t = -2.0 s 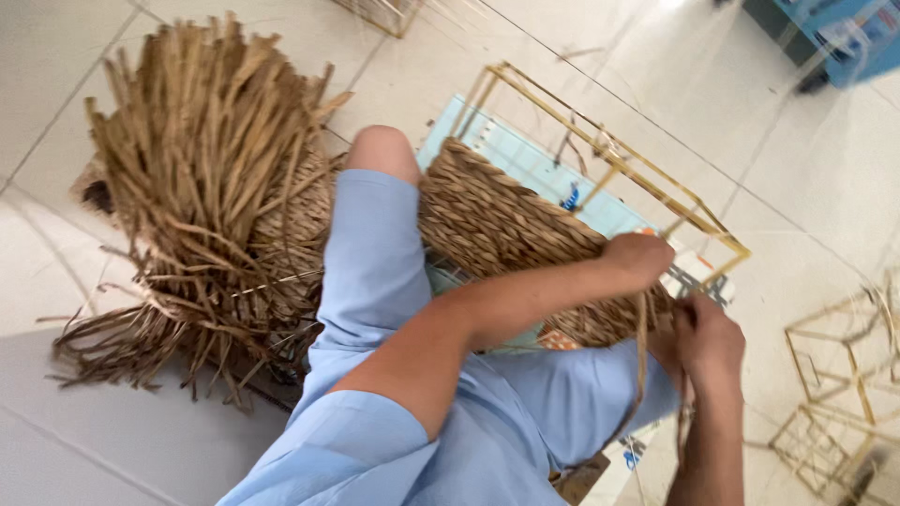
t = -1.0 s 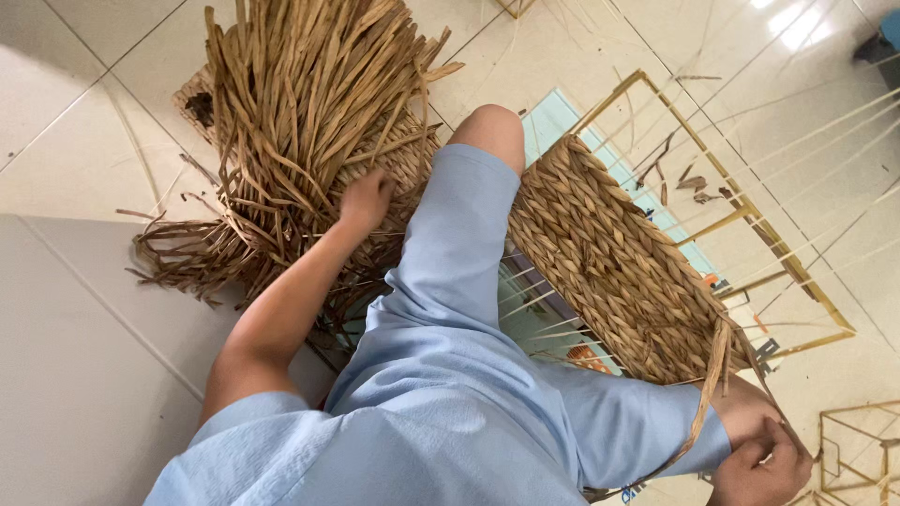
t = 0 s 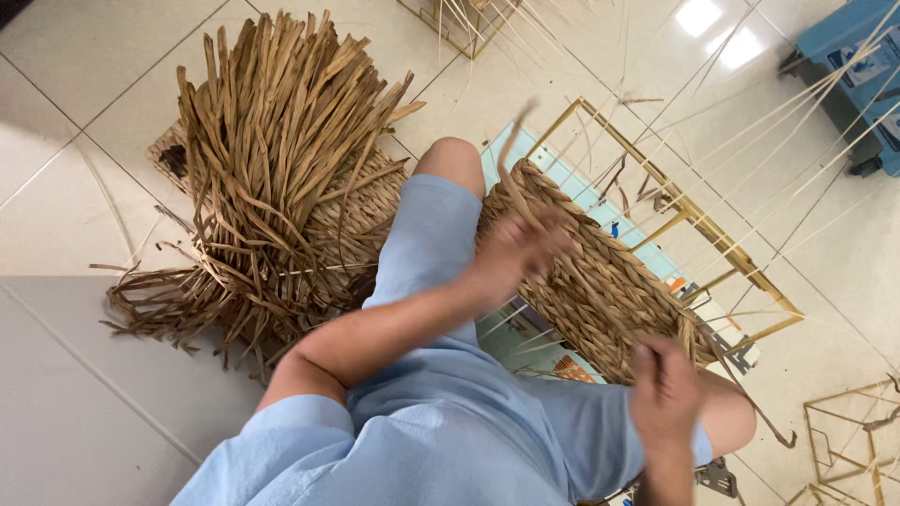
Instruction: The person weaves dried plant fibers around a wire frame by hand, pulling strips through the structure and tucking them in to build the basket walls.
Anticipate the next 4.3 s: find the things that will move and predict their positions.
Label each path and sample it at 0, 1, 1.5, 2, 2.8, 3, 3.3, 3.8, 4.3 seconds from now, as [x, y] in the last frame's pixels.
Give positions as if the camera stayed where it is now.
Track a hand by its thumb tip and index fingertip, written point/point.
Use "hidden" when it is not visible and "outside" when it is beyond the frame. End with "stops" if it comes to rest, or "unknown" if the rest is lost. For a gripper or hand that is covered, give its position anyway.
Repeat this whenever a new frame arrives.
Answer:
partly woven wire-frame basket: [626, 253] [626, 253] [612, 258] [607, 250] [604, 251] [602, 244] [600, 247] [606, 242] [595, 243]
long brown fiber strip: [686, 337] [686, 337] [686, 337] [783, 471] outside [873, 484] [860, 499] [865, 502] [893, 499]
short brown fiber strip with curled tip: [752, 403] [752, 403] [752, 403] [752, 403] [752, 403] [752, 403] [752, 403] [796, 418] [850, 436]
tan dried fiber strip: [562, 260] [716, 386] [780, 427] [778, 410] [783, 460] [775, 455] hidden hidden hidden
left hand: [558, 240]/[561, 224] [690, 369]/[678, 366] [680, 342]/[698, 344] [712, 340]/[722, 339] [700, 337]/[712, 337] [702, 334]/[707, 330] [704, 336]/[709, 333] [696, 344]/[699, 343] [704, 351]/[708, 342]
right hand: [643, 347]/[644, 338] [722, 411]/[723, 402] [695, 343]/[700, 332] [676, 379]/[691, 380] [730, 343]/[731, 343] [729, 361]/[716, 357] [750, 374]/[727, 366] [731, 375]/[748, 364] [759, 372]/[765, 382]

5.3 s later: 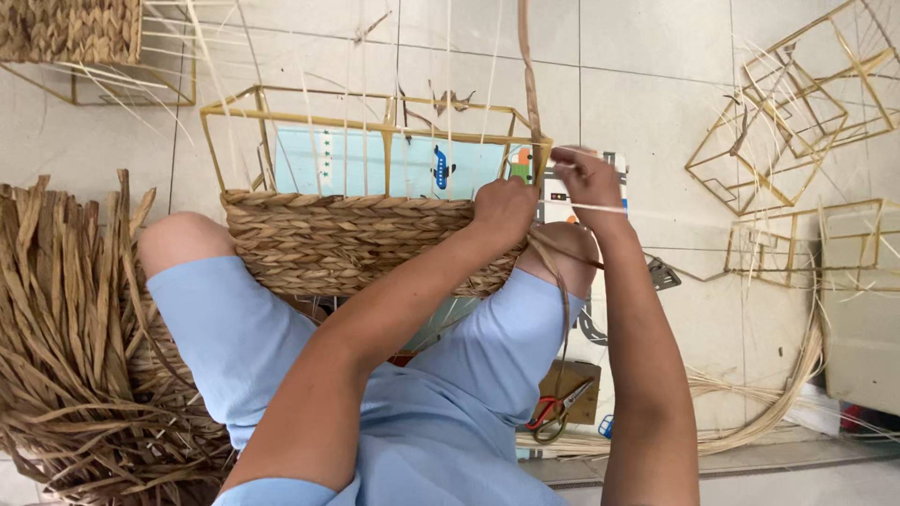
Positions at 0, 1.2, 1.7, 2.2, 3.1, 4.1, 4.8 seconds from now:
partly woven wire-frame basket: [377, 197] [399, 191] stops
long brown fiber strip: [529, 77] [610, 190] [587, 239] stops
left hand: [522, 204]/[525, 203] [217, 358]/[209, 358] [104, 389]/[103, 377] [4, 384]/[5, 379] [278, 332]/[265, 302] [307, 288]/[309, 282] [311, 290]/[308, 294]
right hand: [560, 167]/[555, 154] [701, 178]/[662, 181] unknown

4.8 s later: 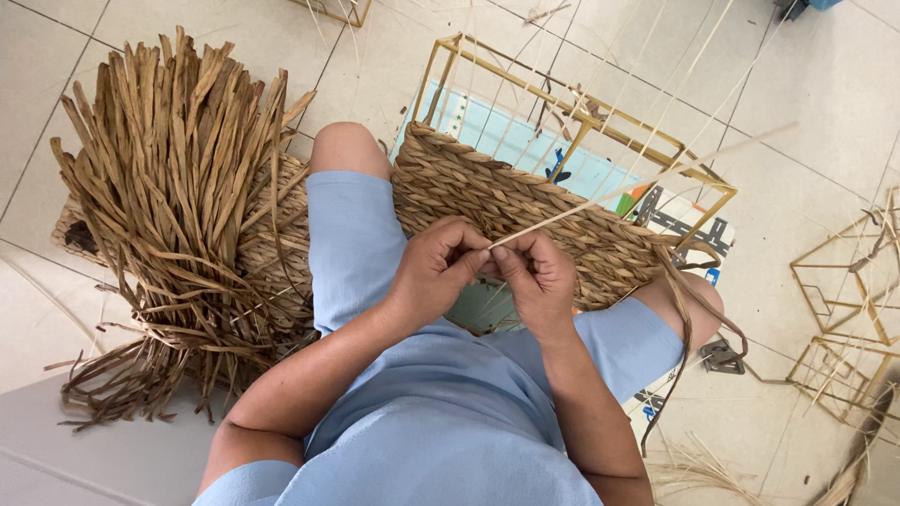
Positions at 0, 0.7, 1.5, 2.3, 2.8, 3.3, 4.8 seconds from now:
thin pale reed: [570, 214] [568, 222] [559, 186] [548, 201] [554, 190] [593, 217] [498, 192]
left hand: [485, 254]/[483, 257] [485, 257]/[489, 246] [477, 248]/[477, 246] [474, 246]/[476, 243] [477, 258]/[486, 252] [476, 284]/[485, 281] [580, 47]/[569, 49]
right hand: [501, 250]/[499, 250] [500, 251]/[498, 248] [493, 239]/[491, 242] [491, 240]/[489, 243] [514, 225]/[517, 217] [652, 185]/[655, 179] [461, 271]/[457, 273]

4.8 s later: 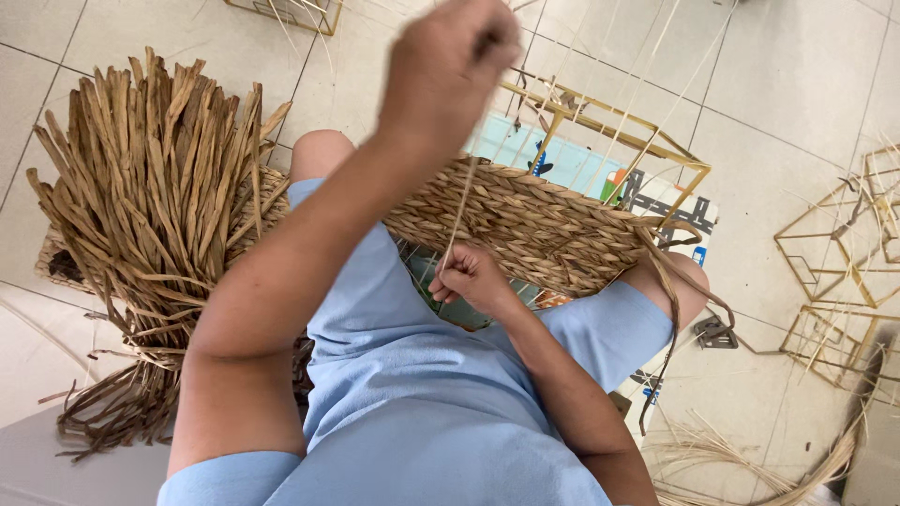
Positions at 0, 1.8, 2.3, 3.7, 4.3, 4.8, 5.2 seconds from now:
partly woven wire-frame basket: [534, 194] [534, 194] [507, 179] [491, 171] [490, 173] [486, 171] [474, 172]
long brown fiber strip: [706, 295] [706, 295] [706, 295] [706, 295] [802, 285] [800, 236] hidden
short brown fiber strip with curled tip: [683, 226] [683, 226] [683, 226] [683, 226] [752, 192] [726, 171] [712, 170]
tan dried fiber strip: [674, 323] [674, 323] [674, 323] [544, 305] [542, 311] [531, 314] [518, 318]
thin pale reed: [467, 190] hidden [686, 213] hidden hidden hidden hidden
left hand: [518, 40]/[508, 43] [443, 159]/[447, 147] [685, 211]/[678, 205] [647, 224]/[648, 213] [643, 228]/[644, 223] [632, 224]/[636, 222] [643, 198]/[639, 191]

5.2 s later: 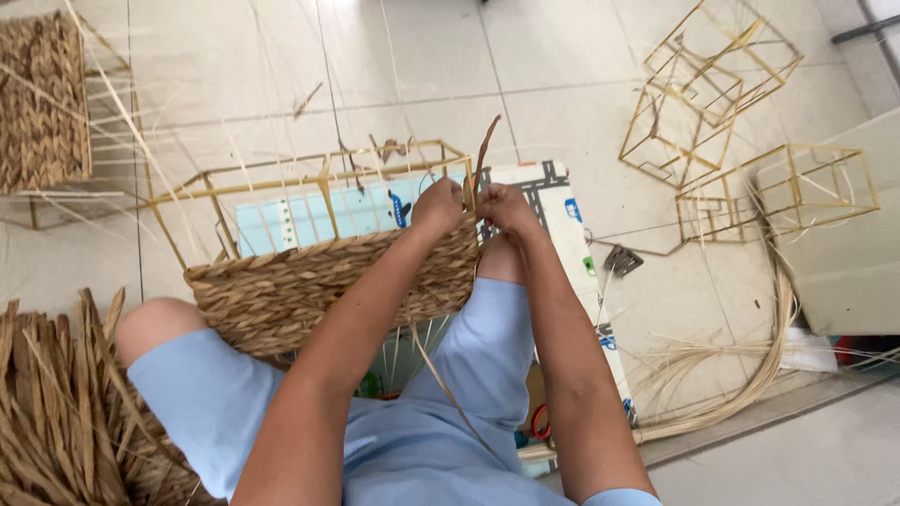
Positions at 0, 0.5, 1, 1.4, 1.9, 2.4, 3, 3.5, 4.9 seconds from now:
short brown fiber strip with curled tip: [485, 143] [467, 158] [482, 161] [483, 173] [485, 174] [467, 150] hidden hidden hidden
tan dried fiber strip: [425, 354] [406, 335] [411, 353] [412, 377] [418, 370] [412, 375] [413, 378] [469, 327] [437, 311]
left hand: [459, 192]/[456, 187] [463, 199]/[455, 187] [466, 208]/[463, 202] [460, 210]/[456, 204] [461, 223]/[461, 214] [462, 246]/[463, 232] [449, 229]/[452, 222] [427, 249]/[434, 247] [415, 255]/[420, 239]
right hand: [477, 208]/[477, 204] [471, 210]/[472, 209] [469, 212]/[470, 210] [493, 179]/[489, 184] [489, 174]/[493, 159] [468, 205]/[495, 173] [440, 290]/[432, 268] [463, 214]/[467, 207] [453, 203]/[452, 199]

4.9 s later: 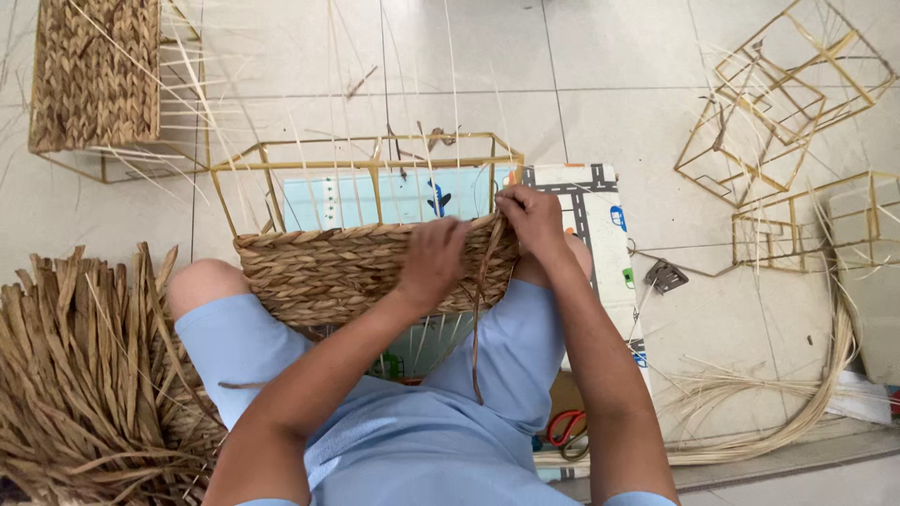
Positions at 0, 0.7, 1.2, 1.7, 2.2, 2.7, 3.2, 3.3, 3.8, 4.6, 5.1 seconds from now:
partly woven wire-frame basket: [373, 232] [369, 232] [365, 232] stops
tan dried fiber strip: [477, 302] [452, 240] [423, 274] [386, 310] [344, 349] stops
brown dried fiber strip: hidden hidden hidden hidden hidden [181, 334] [278, 309] [331, 321] [325, 292] [469, 221] [466, 212]
left hand: [459, 245]/[467, 230] [465, 222]/[468, 194] [486, 269]/[501, 258] [446, 232]/[442, 227] [126, 292]/[137, 285] [186, 353]/[187, 358] [234, 340]/[252, 322] [292, 347]/[311, 323] [372, 292]/[367, 262] [461, 223]/[460, 214] [442, 225]/[441, 218]
right hand: [501, 198]/[501, 195] [485, 216]/[485, 209] [477, 211]/[486, 203] [477, 207]/[476, 202] [504, 198]/[507, 181] [546, 195]/[546, 193] [391, 297]/[374, 270] [372, 308]/[356, 287] [403, 263]/[398, 259] [474, 225]/[470, 219] [468, 204]/[473, 203]

